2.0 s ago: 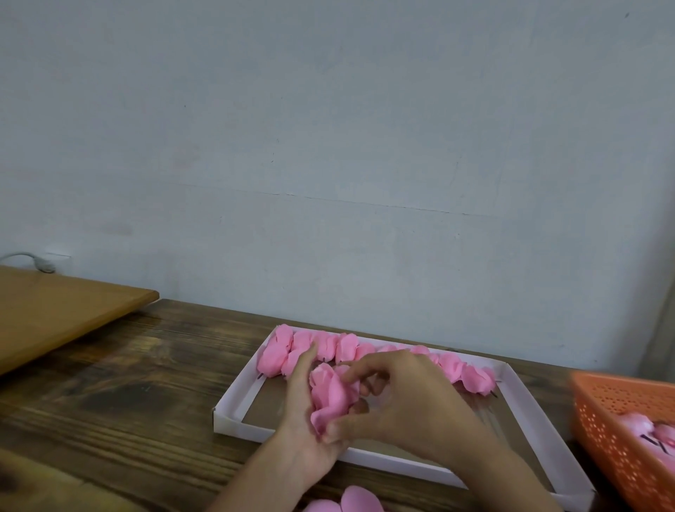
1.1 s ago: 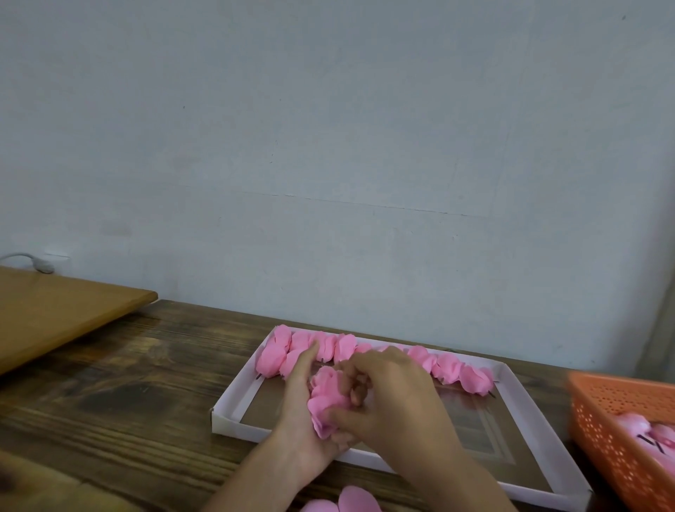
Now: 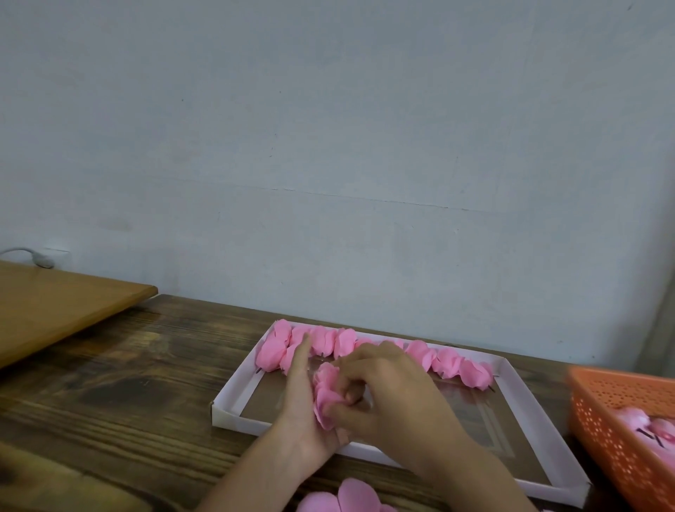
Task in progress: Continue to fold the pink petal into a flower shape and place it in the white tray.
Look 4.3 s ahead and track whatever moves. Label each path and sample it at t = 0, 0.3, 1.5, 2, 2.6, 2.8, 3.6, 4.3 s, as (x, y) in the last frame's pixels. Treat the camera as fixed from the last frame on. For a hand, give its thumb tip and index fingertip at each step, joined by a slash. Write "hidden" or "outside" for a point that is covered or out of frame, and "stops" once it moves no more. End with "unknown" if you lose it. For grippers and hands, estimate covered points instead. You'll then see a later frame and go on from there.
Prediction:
pink foam rose: (327, 394) (330, 392) (318, 376) (311, 373) (308, 374) (309, 373) (306, 382) (304, 383)
left hand: (315, 333)/(357, 369) (312, 330)/(362, 360) (308, 323)/(331, 370) (299, 320)/(323, 361) (300, 323)/(339, 337) (292, 321)/(336, 344) (286, 318)/(335, 352) (286, 321)/(330, 360)
right hand: (325, 409)/(352, 403) (329, 409)/(345, 388) (308, 397)/(343, 366) (306, 396)/(327, 390) (313, 391)/(319, 383) (313, 390)/(318, 383) (322, 374)/(328, 378) (321, 383)/(325, 385)

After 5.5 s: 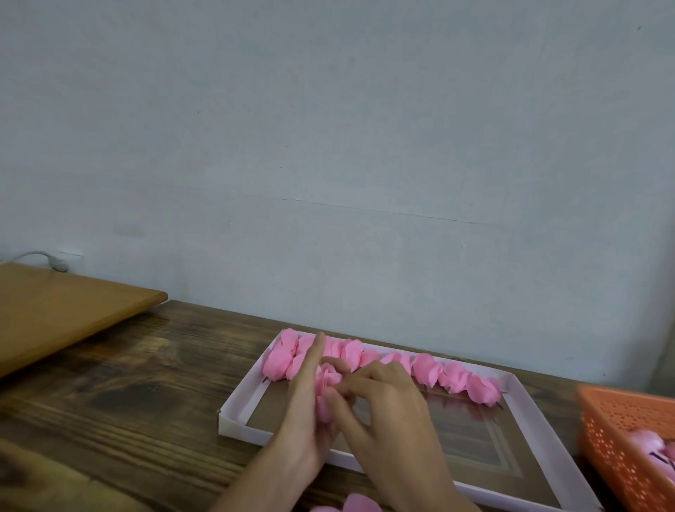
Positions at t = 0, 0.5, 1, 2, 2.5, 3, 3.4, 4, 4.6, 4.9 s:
pink foam rose: (327, 389) (326, 383) (333, 381) (359, 374) (353, 379) (353, 381) (353, 380) (351, 375) (340, 369) (350, 380)
left hand: (328, 335)/(345, 366) (326, 327)/(347, 370) (363, 390)/(372, 351) (383, 397)/(395, 387) (377, 392)/(362, 414) (368, 367)/(384, 387) (362, 352)/(378, 369) (351, 346)/(356, 354) (384, 379)/(372, 358) (397, 397)/(377, 362)
right hand: (320, 401)/(326, 406) (322, 404)/(334, 398) (334, 400)/(354, 373) (344, 388)/(358, 358) (369, 383)/(375, 372) (375, 388)/(376, 375) (367, 390)/(384, 384) (355, 382)/(361, 384) (372, 399)/(349, 407) (365, 381)/(357, 365)

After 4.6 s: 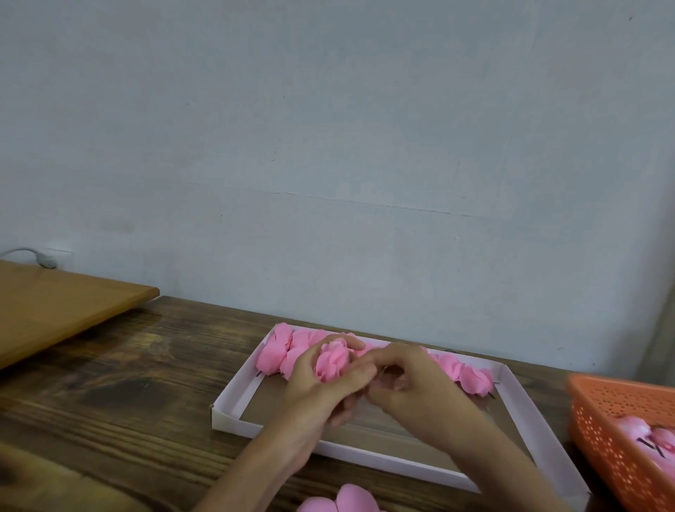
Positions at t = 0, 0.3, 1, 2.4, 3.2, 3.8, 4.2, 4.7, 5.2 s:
pink foam rose: (333, 361) (343, 373) (339, 378) (330, 374) (320, 359) (345, 349) (349, 350) (345, 342) (339, 341)
left hand: (377, 371)/(365, 350) (390, 388)/(370, 355) (367, 393)/(379, 367) (345, 333)/(358, 360) (363, 353)/(342, 354) (356, 337)/(374, 330) (367, 353)/(374, 341) (357, 340)/(349, 318) (352, 336)/(347, 313)
right hand: (365, 390)/(342, 399) (358, 373)/(350, 358) (350, 381)/(335, 370) (324, 378)/(317, 375) (325, 360)/(315, 375) (350, 344)/(324, 355) (356, 341)/(337, 366) (379, 326)/(368, 396) (349, 357)/(357, 359)

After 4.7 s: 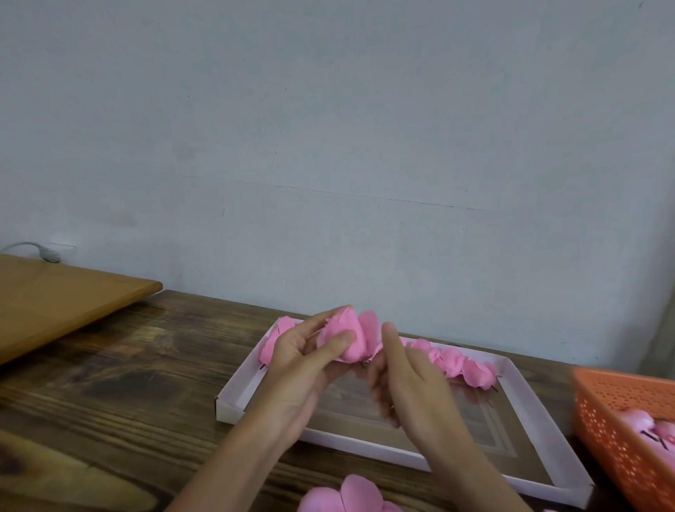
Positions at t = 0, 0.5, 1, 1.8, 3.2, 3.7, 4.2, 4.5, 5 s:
pink foam rose: (349, 335) (343, 334) (348, 335) (356, 336) (349, 334) (365, 332) (367, 333) (355, 337) (346, 343)
left hand: (361, 333)/(353, 311) (356, 328)/(351, 306) (350, 327)/(352, 319) (364, 346)/(353, 309) (352, 330)/(344, 300) (362, 348)/(357, 296) (366, 329)/(360, 303) (359, 327)/(349, 299) (350, 320)/(348, 306)
right hand: (383, 319)/(372, 388) (353, 349)/(361, 351) (349, 360)/(359, 345) (371, 346)/(368, 347) (366, 341)/(358, 328) (363, 350)/(375, 329) (365, 346)/(379, 328) (357, 346)/(372, 328) (360, 345)/(360, 347)

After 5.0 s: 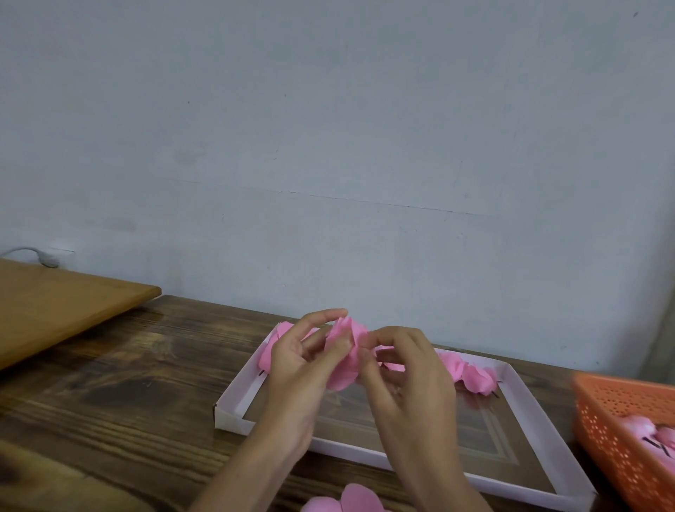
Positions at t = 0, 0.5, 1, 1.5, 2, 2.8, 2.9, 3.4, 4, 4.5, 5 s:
pink foam rose: (346, 349) (353, 356) (356, 357) (371, 335) (372, 331) (365, 335) (364, 336) (363, 335) (352, 336) stops
left hand: (350, 327)/(348, 313) (355, 331)/(353, 323) (346, 325)/(349, 318) (375, 364)/(359, 312) (363, 344)/(359, 337) (350, 332)/(355, 336) (353, 335)/(356, 337) (354, 334)/(353, 335) (355, 331)/(346, 334) (355, 333)/(339, 328) (355, 333)/(356, 336)
right hand: (360, 352)/(359, 354) (354, 370)/(361, 359) (357, 370)/(358, 351) (374, 346)/(385, 334) (370, 345)/(383, 334) (372, 348)/(375, 334) (370, 350)/(375, 335) (367, 347)/(379, 341) (350, 358)/(363, 347) (346, 361)/(365, 352) (351, 356)/(369, 354)

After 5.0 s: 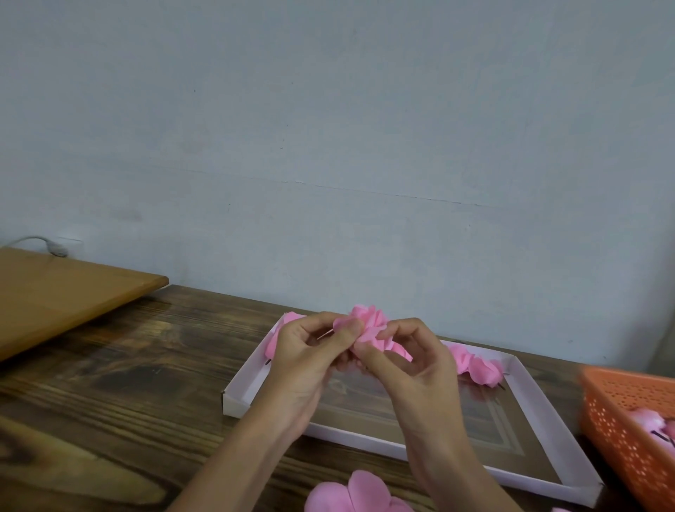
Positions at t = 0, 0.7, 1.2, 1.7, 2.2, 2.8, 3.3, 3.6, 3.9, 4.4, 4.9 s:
pink foam rose: (365, 327) (348, 342) (338, 342) (343, 349) (357, 364) (343, 353) (328, 346) (328, 346) (314, 338) (330, 350) (329, 351)
left hand: (363, 322)/(365, 325) (391, 360)/(394, 332) (392, 347)/(387, 334) (386, 353)/(356, 339) (386, 363)/(361, 333) (397, 356)/(379, 349) (376, 329)/(383, 330) (373, 331)/(372, 355) (361, 325)/(353, 346) (364, 349)/(366, 356) (357, 350)/(353, 364)
right hand: (359, 345)/(378, 343) (357, 350)/(337, 340) (363, 340)/(348, 339) (363, 337)/(359, 337) (357, 345)/(364, 343) (381, 310)/(372, 315) (337, 370)/(334, 333) (336, 369)/(318, 365) (381, 350)/(369, 338) (368, 370)/(333, 346) (360, 379)/(324, 352)

